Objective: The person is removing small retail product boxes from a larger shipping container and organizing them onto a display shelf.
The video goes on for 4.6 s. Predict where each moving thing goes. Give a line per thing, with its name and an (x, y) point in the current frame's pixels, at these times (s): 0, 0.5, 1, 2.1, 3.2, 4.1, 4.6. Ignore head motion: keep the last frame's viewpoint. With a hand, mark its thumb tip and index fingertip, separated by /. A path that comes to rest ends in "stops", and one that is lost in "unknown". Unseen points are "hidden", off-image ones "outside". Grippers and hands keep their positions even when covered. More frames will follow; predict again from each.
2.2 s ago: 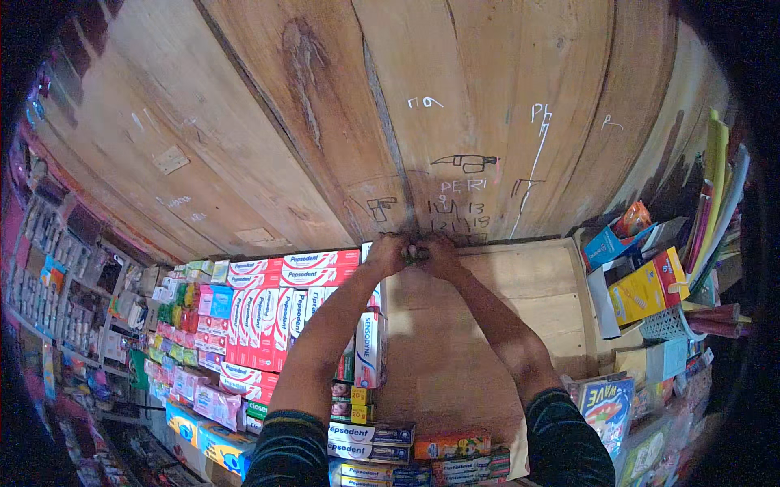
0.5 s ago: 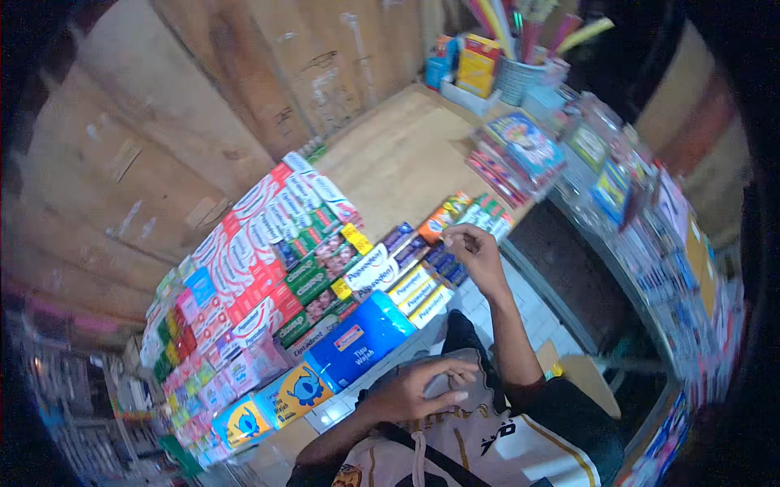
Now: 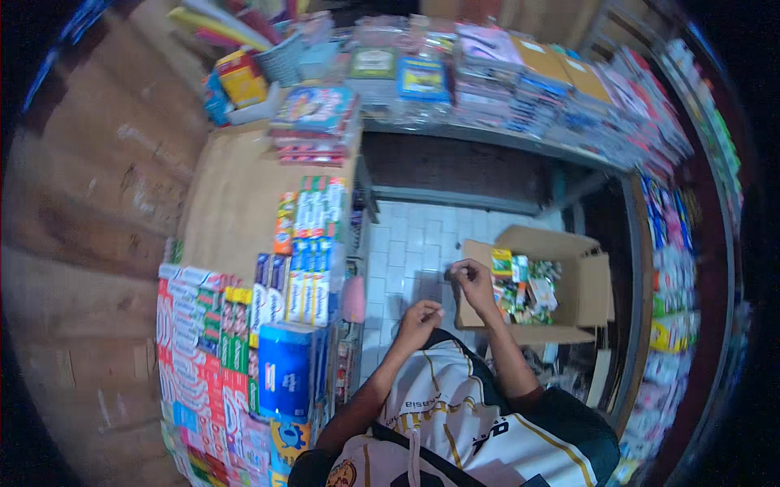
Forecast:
bunch of small green bottles with pale caps: hidden hidden hidden (545, 274) (463, 267) (250, 246) (196, 215)
left hand: (442, 312)/(440, 308) (482, 313)/(482, 310) (504, 309)/(505, 312) (542, 277)/(540, 272) (463, 268)/(458, 256) (251, 254)/(238, 249) (195, 217)/(188, 218)
right hand: (455, 270)/(453, 269) (503, 317)/(504, 315) (527, 299)/(528, 298) (549, 279)/(553, 279) (470, 264)/(466, 255) (253, 243)/(245, 235) (197, 211)/(191, 211)

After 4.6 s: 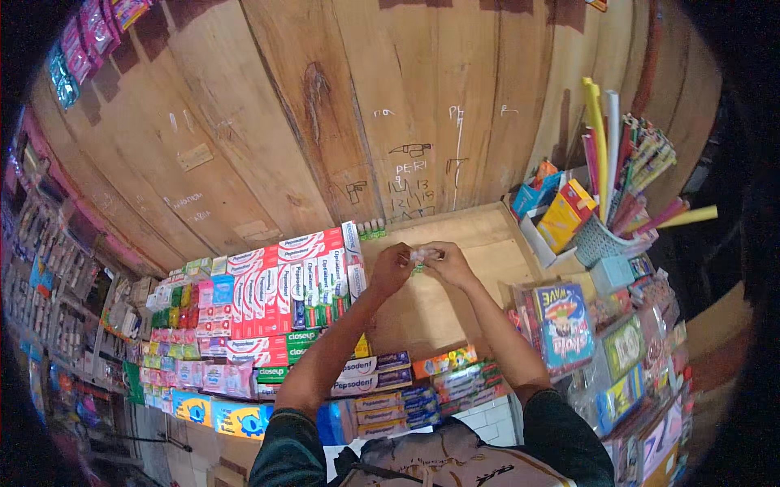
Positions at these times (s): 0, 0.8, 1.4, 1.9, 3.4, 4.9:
bunch of small green bottles with pale caps: (418, 261) (394, 230) (392, 232) (401, 224) hidden hidden
left hand: (416, 262)/(411, 254) (389, 226)/(387, 221) (387, 229)/(385, 219) (393, 235)/(388, 215) (487, 474)/(486, 474) outside
right hand: (423, 260)/(419, 251) (396, 221)/(398, 217) (397, 226)/(394, 220) (407, 225)/(405, 213) outside outside

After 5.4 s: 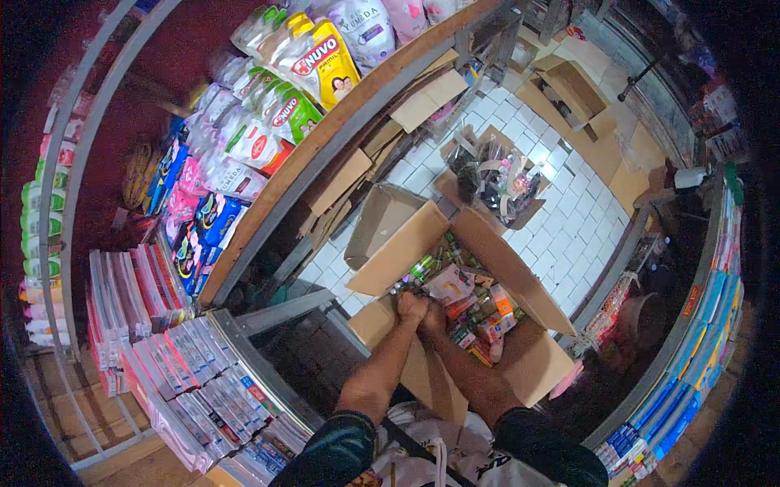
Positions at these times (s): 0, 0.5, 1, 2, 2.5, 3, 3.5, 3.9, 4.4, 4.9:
bunch of small green bottles with pale caps: hidden (440, 301) (533, 361) outside outside outside outside stops
left hand: (427, 293)/(417, 289) (434, 293)/(432, 290) (524, 363)/(531, 339) outside outside outside outside/(612, 486) stops
right hand: (415, 303)/(419, 298) (442, 309)/(450, 294) (528, 376)/(537, 359) outside outside outside outside outside outside outside

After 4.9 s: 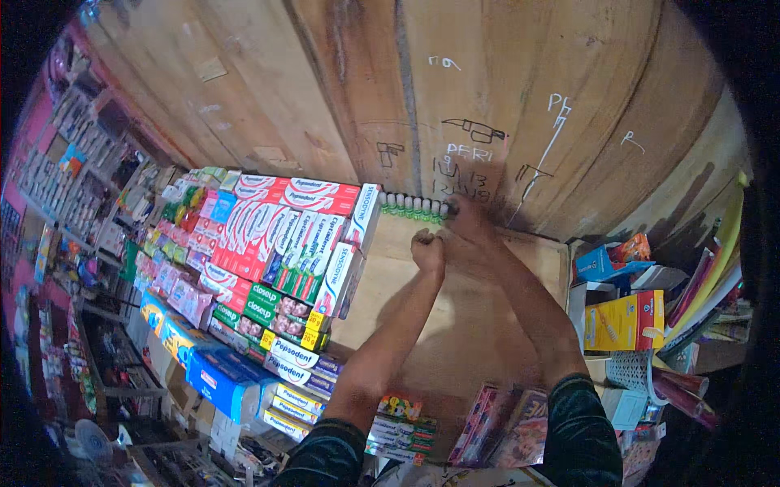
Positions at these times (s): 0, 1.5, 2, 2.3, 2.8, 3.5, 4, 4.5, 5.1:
left hand: (435, 237)/(425, 229) outside outside outside outside outside outside outside outside
right hand: (446, 221)/(449, 203) outside outside outside outside outside outside outside outside

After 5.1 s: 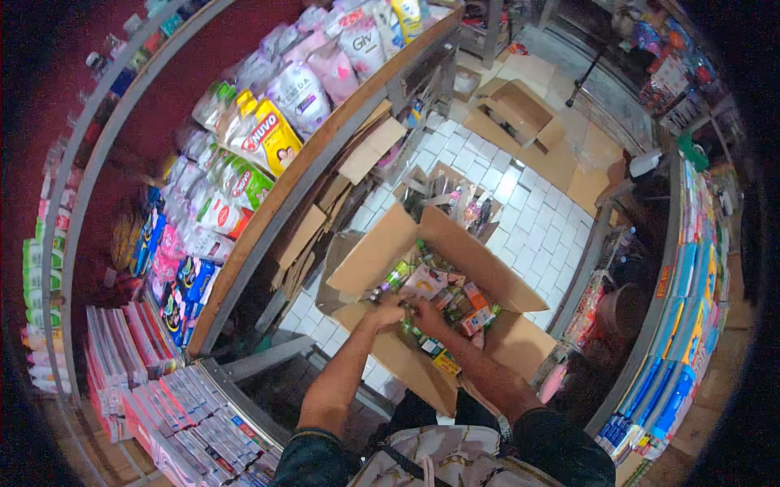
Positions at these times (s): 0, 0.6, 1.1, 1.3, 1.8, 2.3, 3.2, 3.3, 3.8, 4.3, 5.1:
bunch of small green bottles with pale caps: (407, 317) (481, 364) (592, 451) (596, 466) outside outside outside stops
left hand: (410, 313)/(413, 296) (462, 348)/(471, 331) (564, 421)/(560, 414) (579, 435)/(578, 426) (591, 475)/(598, 467) outside (614, 486)/(618, 483) (614, 485)/(619, 481) (614, 482)/(621, 476) (617, 486)/(620, 480) (613, 481)/(616, 476)
right hand: (408, 312)/(405, 299) (477, 347)/(475, 336) (585, 408)/(580, 395) (598, 424)/(594, 412) (601, 473)/(611, 462) outside outside (612, 486)/outside (613, 483)/(615, 484) (615, 485)/(618, 485) outside

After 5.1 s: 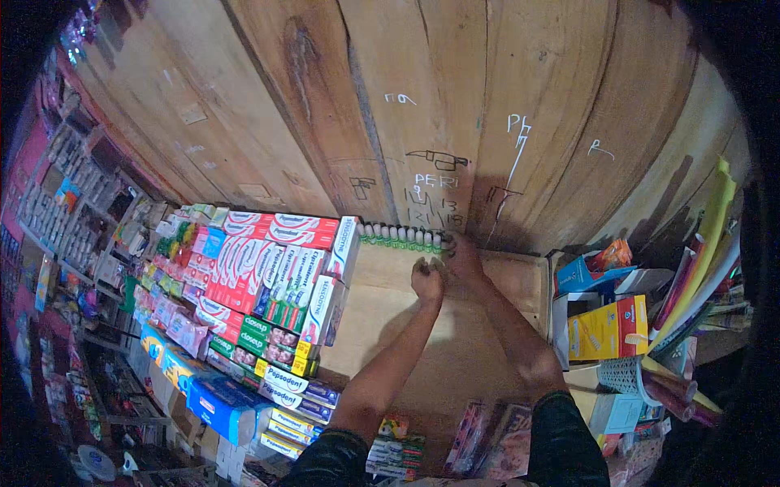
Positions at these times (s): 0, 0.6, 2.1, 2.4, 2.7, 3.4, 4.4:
bunch of small green bottles with pale caps: (434, 242) (415, 277) hidden hidden hidden hidden hidden
left hand: (430, 262)/(423, 258) (370, 370)/(370, 360) outside outside outside outside outside
right hand: (442, 255)/(446, 235) (390, 360)/(387, 343) outside outside outside outside outside

